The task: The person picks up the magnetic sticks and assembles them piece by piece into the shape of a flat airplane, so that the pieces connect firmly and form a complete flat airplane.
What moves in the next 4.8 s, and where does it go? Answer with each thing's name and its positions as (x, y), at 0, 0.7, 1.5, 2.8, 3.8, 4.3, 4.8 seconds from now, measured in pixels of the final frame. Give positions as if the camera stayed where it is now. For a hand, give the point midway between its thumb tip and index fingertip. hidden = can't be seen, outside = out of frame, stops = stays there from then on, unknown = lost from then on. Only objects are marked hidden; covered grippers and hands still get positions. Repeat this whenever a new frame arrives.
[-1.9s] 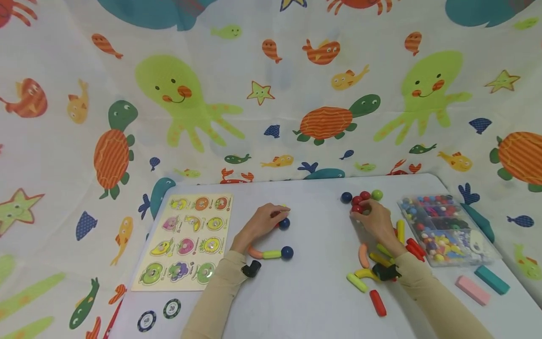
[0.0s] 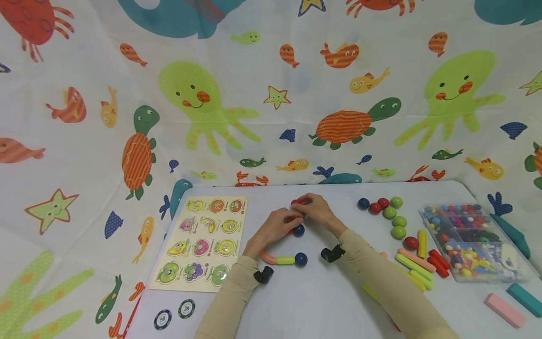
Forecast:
pink curved magnetic stick: hidden hidden hidden (383, 264) (367, 253) (364, 245) (360, 234)
left hand: (298, 221) (298, 220) (294, 221) (293, 222) (290, 214) (291, 213) (292, 209)
right hand: (292, 204) (295, 204) (329, 205) (379, 262) (365, 256) (361, 250) (356, 240)

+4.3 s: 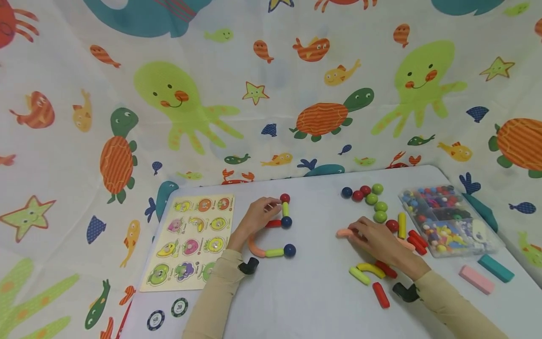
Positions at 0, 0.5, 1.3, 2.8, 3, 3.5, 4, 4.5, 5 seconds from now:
pink curved magnetic stick: (347, 233) (343, 222) (308, 194) (297, 194) stops
left hand: (277, 206) (277, 202) (280, 201) (279, 201) (279, 200) (282, 197) (284, 194) (291, 197) (293, 197)
right hand: (345, 237) (339, 228) (304, 196) (296, 196) (302, 194) (324, 187) (338, 186) (343, 189) (345, 192)

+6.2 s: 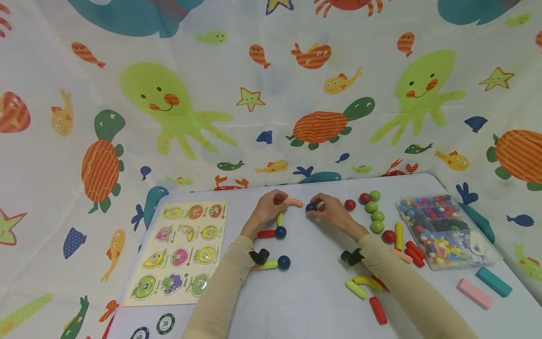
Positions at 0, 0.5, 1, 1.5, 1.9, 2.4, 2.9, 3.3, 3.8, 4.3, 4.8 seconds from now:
long yellow magnetic stick: hidden hidden hidden hidden (370, 262) (370, 262) (368, 261) (367, 260) (364, 247) (342, 228) (322, 225)
left hand: (284, 201) (284, 200) (284, 200) (278, 199) (271, 203) (269, 220) (273, 229) stops
right hand: (305, 208) (303, 209) (302, 209) (313, 206) (344, 212) (371, 243) (365, 264) (361, 264) (359, 250) (337, 229) (317, 224)

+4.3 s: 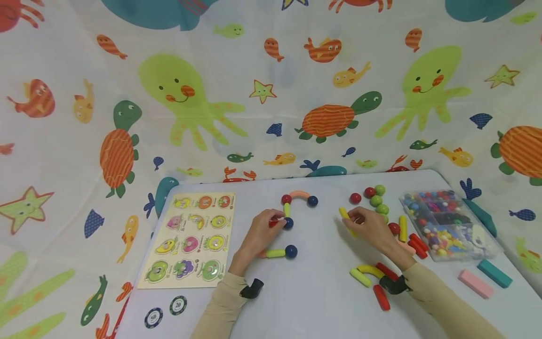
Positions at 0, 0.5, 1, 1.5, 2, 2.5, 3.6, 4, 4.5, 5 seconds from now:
long yellow magnetic stick: (348, 220) (328, 217) (316, 218) stops
red magnetic ball: (355, 199) (355, 199) (355, 199) (355, 199) (355, 199) (355, 199) (356, 197) (353, 198) (348, 203) (336, 214)
left hand: (281, 220) (283, 220) (284, 221) (286, 223) (287, 222) (295, 219) (314, 214) (315, 217) (318, 219) (316, 215)
right hand: (342, 221) (323, 216) (313, 217) (311, 215) (314, 215) (344, 194) (352, 197) (349, 199) (345, 204) (333, 217)

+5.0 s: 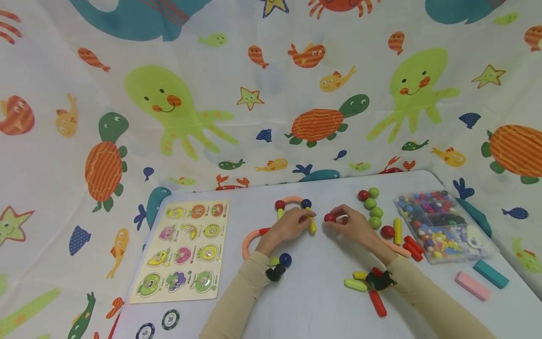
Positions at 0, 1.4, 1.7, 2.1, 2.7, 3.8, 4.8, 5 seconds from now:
red magnetic ball: (329, 218) (316, 237) stops
short lime green magnetic stick: (398, 263) (398, 263) (398, 263) (398, 263) (398, 263) (391, 260) (301, 225) (300, 225)
left hand: (310, 220) (300, 215) (283, 221) (280, 225) stops
right hand: (326, 221) (311, 240) (316, 237) (349, 226) (390, 254) (388, 266) (298, 229) (296, 229)

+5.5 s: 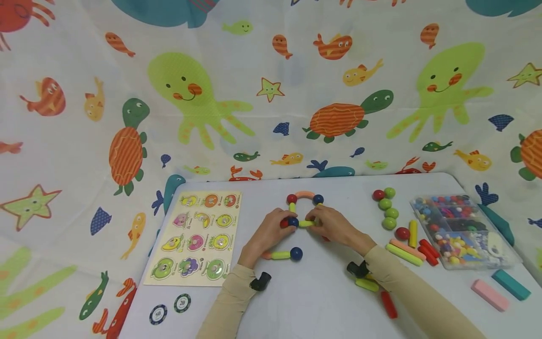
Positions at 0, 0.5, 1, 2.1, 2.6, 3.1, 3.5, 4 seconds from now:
red magnetic ball: (291, 199) (291, 199) (291, 199) (290, 198) (283, 189) stops
pink curved magnetic stick: (305, 194) (305, 194) (305, 194) (301, 189) (293, 182) (293, 178) stops
dark blue magnetic ball: (318, 200) (318, 200) (318, 200) (314, 191) (307, 183) stops
long yellow magnetic stick: (323, 215) (323, 215) (322, 213) (317, 206) (308, 196) stops
red magnetic ball: (326, 237) (329, 232) (326, 231) (321, 223) (311, 212) stops
short lime green magnetic stick: (307, 223) (307, 224) (307, 224) (306, 223) (297, 213) (297, 208) stops
magnetic stick and ball assembly: (293, 222) (293, 222) (293, 222) (292, 222) (284, 211) stops
left hand: (292, 224) (298, 226) (299, 225) (281, 255) (272, 241) (272, 236) stops
right hand: (303, 226) (314, 233) (319, 233) (313, 227) (304, 215) (305, 208) (348, 215) (361, 273)

